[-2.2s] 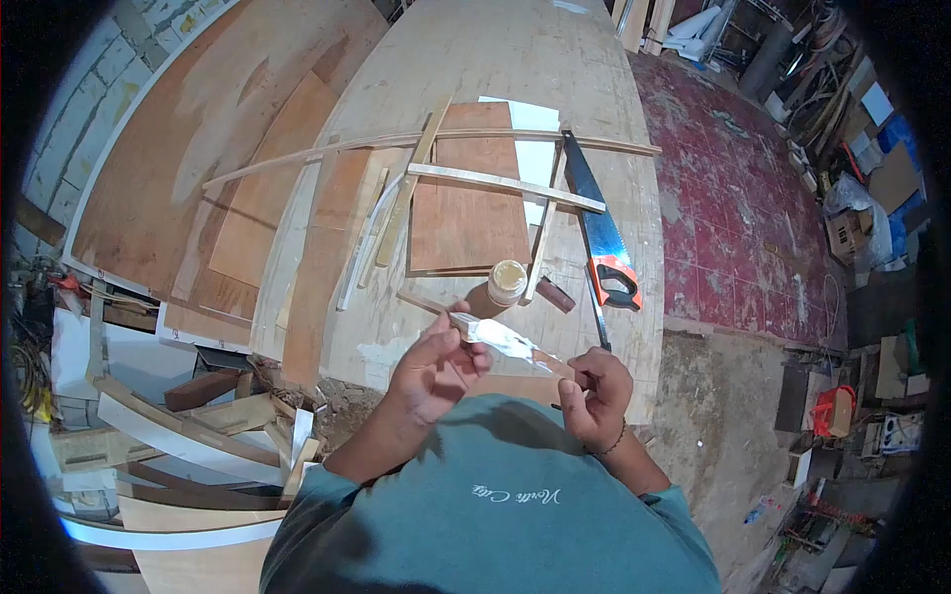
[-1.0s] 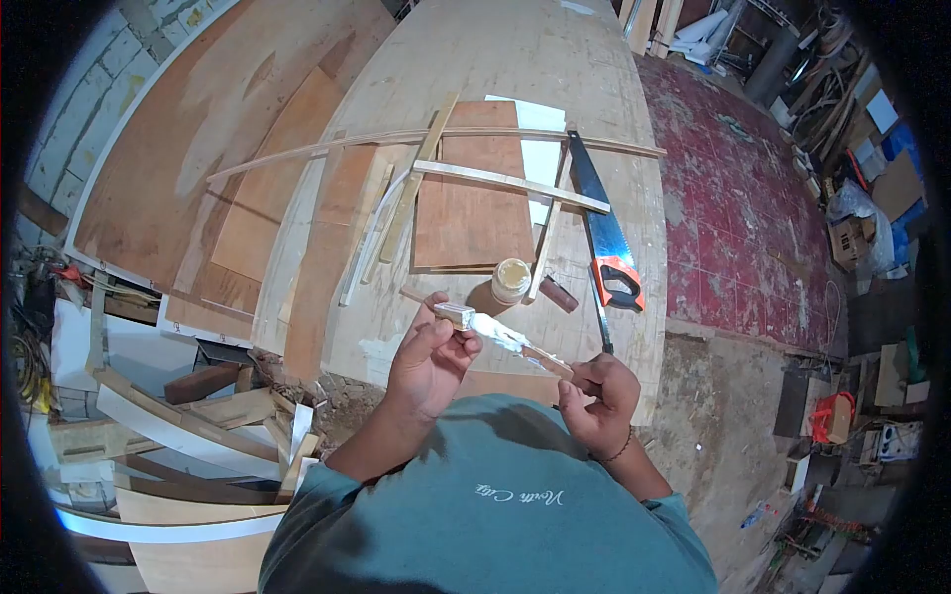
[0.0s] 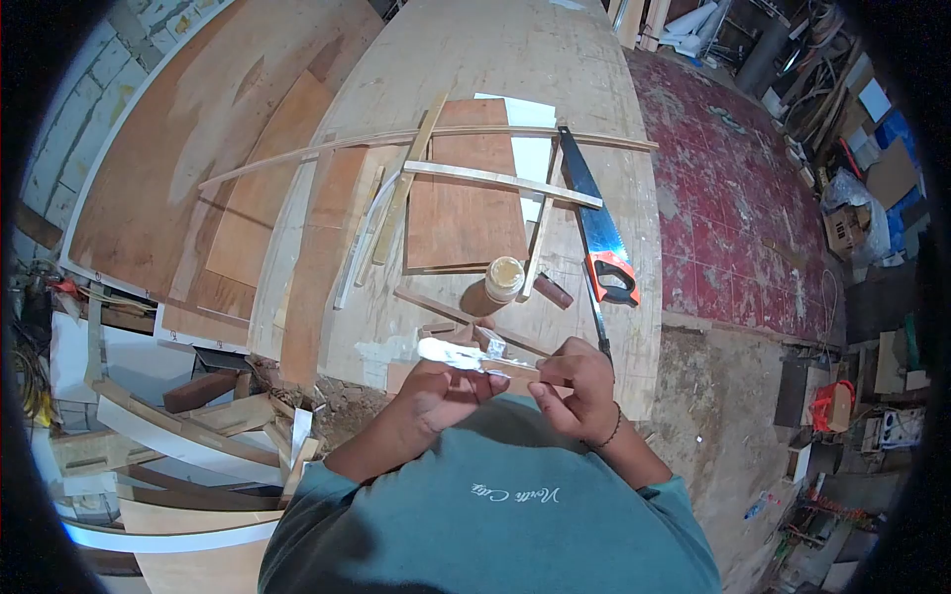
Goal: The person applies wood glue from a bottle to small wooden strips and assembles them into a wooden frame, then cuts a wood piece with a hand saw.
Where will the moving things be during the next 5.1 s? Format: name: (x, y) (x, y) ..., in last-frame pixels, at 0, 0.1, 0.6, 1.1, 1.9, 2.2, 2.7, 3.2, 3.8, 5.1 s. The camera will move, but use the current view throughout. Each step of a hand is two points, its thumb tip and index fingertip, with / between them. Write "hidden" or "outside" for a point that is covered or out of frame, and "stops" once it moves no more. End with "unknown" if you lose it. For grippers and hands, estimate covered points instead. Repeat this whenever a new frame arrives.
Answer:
flat wooden glue spreader stick: (481, 362) (476, 360) (473, 355) (481, 353) (473, 363) (498, 328) (476, 365) (531, 283) (519, 272) (519, 272)
short plywood strip: (490, 343) (492, 345) (494, 345) (491, 353) (497, 354) (495, 358) (484, 346) (434, 352) (418, 337) (448, 343)
left hand: (462, 350)/(486, 322) (464, 353)/(491, 328) (468, 351)/(493, 334) (468, 360)/(495, 331) (476, 353)/(492, 337) (475, 359)/(500, 342) (459, 348)/(487, 324) (438, 369)/(399, 340) (420, 350)/(386, 331) (429, 342)/(426, 340)
right hand: (534, 382)/(543, 368) (530, 382)/(540, 369) (524, 385)/(535, 370) (531, 384)/(541, 369) (528, 389)/(539, 377) (539, 374)/(553, 360) (523, 390)/(535, 374) (546, 296)/(555, 298) (451, 341)/(444, 328) (452, 337)/(446, 343)

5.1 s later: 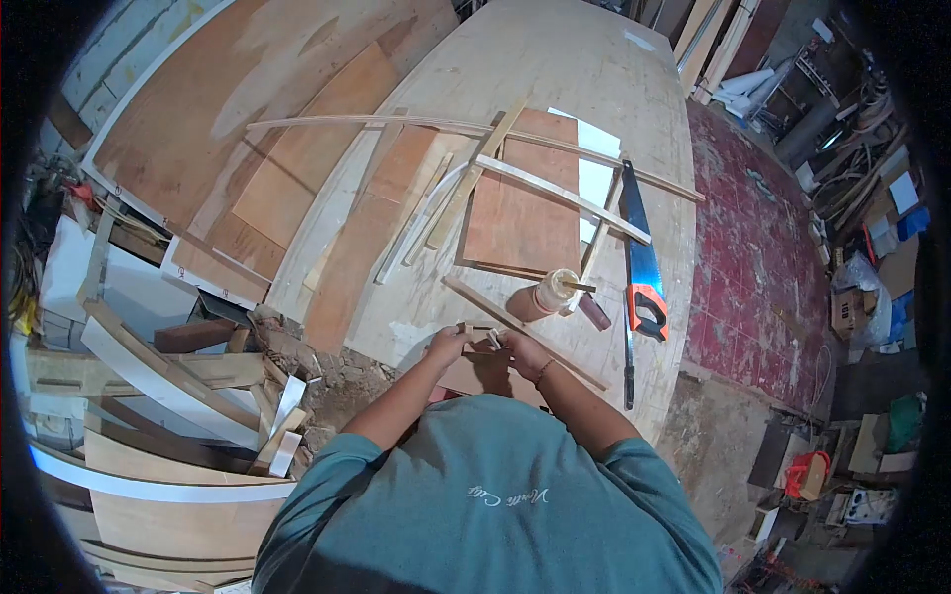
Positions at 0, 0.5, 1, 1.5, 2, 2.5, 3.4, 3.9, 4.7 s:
short plywood strip: (495, 340) (546, 315) (586, 315) (594, 311) (601, 309) (600, 319) (599, 349) (600, 371) (601, 356)
small square wooden frame: (477, 339) (491, 317) (549, 320) (567, 315) (580, 311) (582, 326) (591, 349) (606, 372) (610, 358)
left hand: (470, 336)/(464, 334) (483, 335)/(475, 317) (544, 354)/(521, 324) (562, 353)/(537, 322) (574, 346)/(551, 313) (567, 355)/(549, 321) (566, 383)/(554, 327) (594, 391)/(604, 364) (597, 366)/(606, 339)
right hand: (501, 335)/(493, 340) (553, 323)/(549, 316) (583, 334)/(596, 323) (594, 329)/(608, 316) (599, 319)/(612, 306) (605, 324)/(605, 311) (601, 369)/(616, 328) (603, 388)/(625, 333) (615, 380)/(614, 337)

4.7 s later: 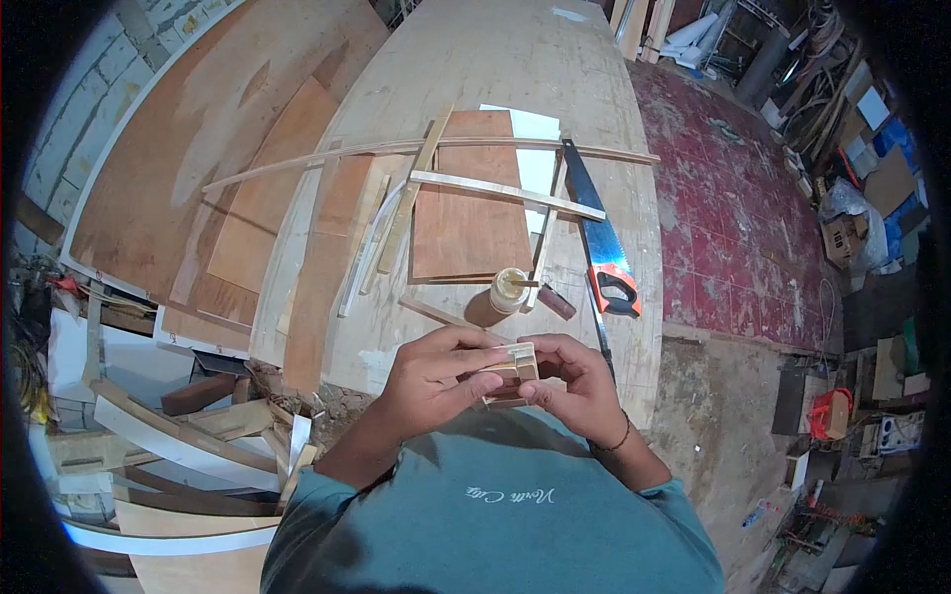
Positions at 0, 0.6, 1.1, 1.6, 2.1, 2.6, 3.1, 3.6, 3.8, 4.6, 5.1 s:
short plywood strip: (502, 368) (505, 360) (509, 371) (516, 377) (515, 380) (518, 381) (517, 384) (517, 388) (513, 389) (514, 380) (521, 372)
small square wooden frame: (504, 371) (505, 361) (509, 368) (516, 377) (515, 378) (518, 379) (517, 382) (517, 385) (513, 390) (514, 387) (517, 382)
left hand: (496, 381)/(503, 351) (503, 382)/(495, 336) (506, 390)/(498, 360) (510, 397)/(506, 366) (509, 399)/(499, 358) (509, 401)/(491, 353) (509, 405)/(494, 356) (515, 405)/(513, 376) (511, 406)/(505, 373) (512, 399)/(508, 365) (516, 387)/(516, 359)
right hand: (522, 391)/(521, 344) (530, 383)/(532, 340) (529, 389)/(532, 339) (528, 392)/(535, 347) (527, 397)/(542, 358) (528, 399)/(557, 351) (529, 404)/(560, 352) (537, 404)/(554, 365) (557, 397)/(551, 370) (545, 405)/(543, 362) (538, 397)/(539, 352)

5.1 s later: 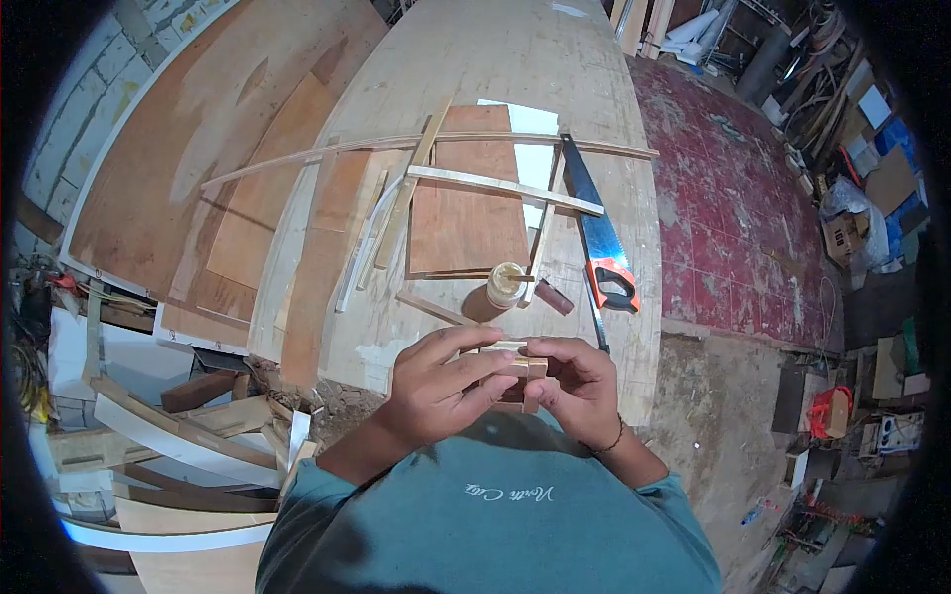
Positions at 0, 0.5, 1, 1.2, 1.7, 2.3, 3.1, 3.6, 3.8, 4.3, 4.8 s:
small square wooden frame: (508, 377) (508, 376) (501, 374) (503, 371) (505, 382) (515, 381) (512, 395) (512, 398) (510, 389) (509, 392) (513, 382)
left hand: (507, 382)/(506, 354) (507, 377)/(516, 350) (508, 384)/(514, 348) (505, 391)/(511, 355) (506, 399)/(511, 366) (491, 395)/(486, 352) (467, 390)/(479, 372) (467, 392)/(477, 376) (470, 377)/(489, 350) (469, 376)/(488, 352) (472, 390)/(481, 352)
right hand: (530, 392)/(531, 346) (522, 385)/(529, 332) (524, 390)/(531, 339) (524, 395)/(538, 347) (524, 398)/(523, 366) (535, 396)/(539, 361) (544, 395)/(541, 337) (544, 400)/(537, 343) (541, 380)/(540, 334) (540, 384)/(530, 346) (545, 386)/(538, 336)

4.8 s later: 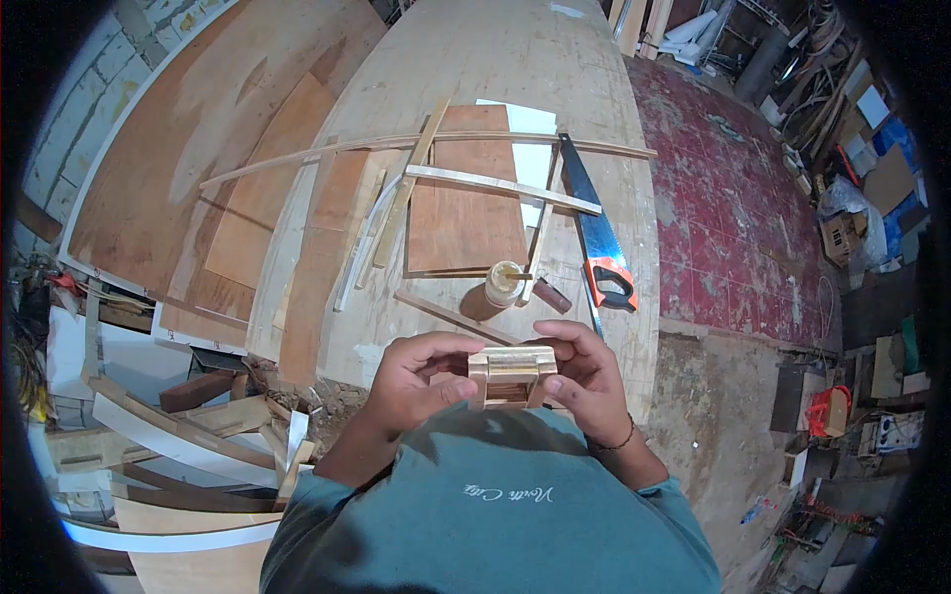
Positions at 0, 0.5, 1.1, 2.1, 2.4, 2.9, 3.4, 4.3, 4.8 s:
short plywood strip: (513, 370) (511, 375) (510, 347) (509, 365) (506, 365) (533, 337) (570, 318) (498, 347) (499, 347)
small square wooden frame: (511, 377) (511, 373) (505, 372) (503, 390) (501, 390) (503, 386) (491, 364) (491, 365) (496, 359)
left hand: (470, 386)/(480, 348) (474, 393)/(481, 348) (479, 368)/(489, 334) (485, 383)/(497, 358) (488, 383)/(497, 359) (489, 382)/(493, 365) (468, 355)/(474, 336) (485, 369)/(485, 345) (476, 365)/(481, 333)
right hand: (543, 381)/(536, 331) (544, 396)/(534, 347) (537, 361)/(546, 313) (524, 380)/(527, 355) (520, 381)/(522, 357) (543, 349)/(543, 325) (568, 349)/(579, 320) (521, 360)/(507, 339) (520, 354)/(531, 299)

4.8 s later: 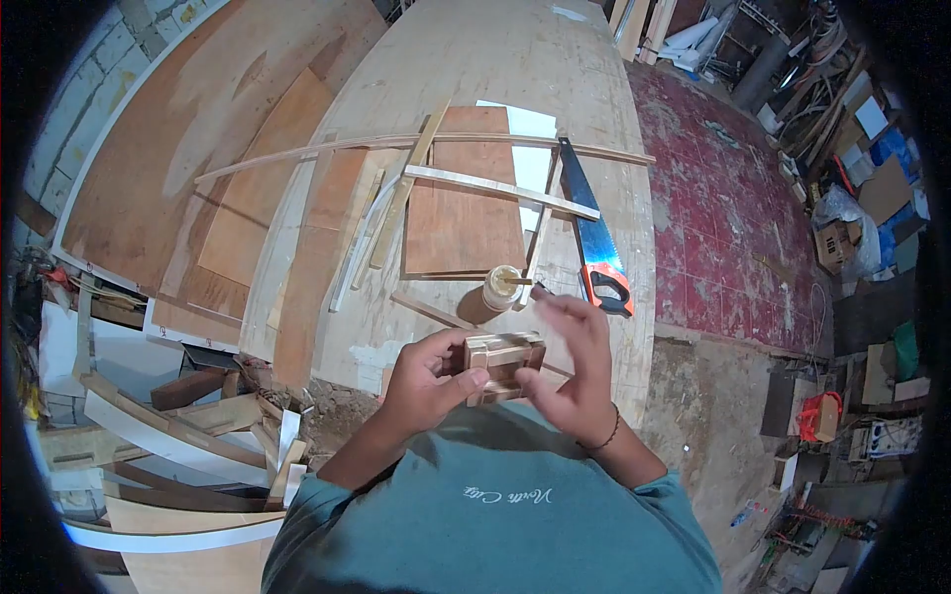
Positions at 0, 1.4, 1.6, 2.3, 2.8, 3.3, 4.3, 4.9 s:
short plywood strip: (507, 356) (507, 370) (507, 370) (507, 378) (511, 385) (522, 371) (514, 341) (519, 351)
small square wooden frame: (504, 368) (507, 379) (507, 379) (507, 377) (511, 382) (522, 383) (514, 370) (518, 379)
left hand: (483, 373)/(486, 341) (499, 383)/(501, 352) (502, 383)/(501, 351) (502, 398)/(499, 354) (508, 405)/(502, 361) (493, 386)/(502, 353) (466, 341)/(487, 329) (474, 348)/(497, 336)
right hand: (528, 364)/(542, 310) (526, 387)/(530, 348) (528, 387)/(532, 348) (522, 399)/(524, 350) (529, 402)/(529, 359) (565, 383)/(542, 344) (554, 342)/(535, 331) (559, 349)/(538, 336)

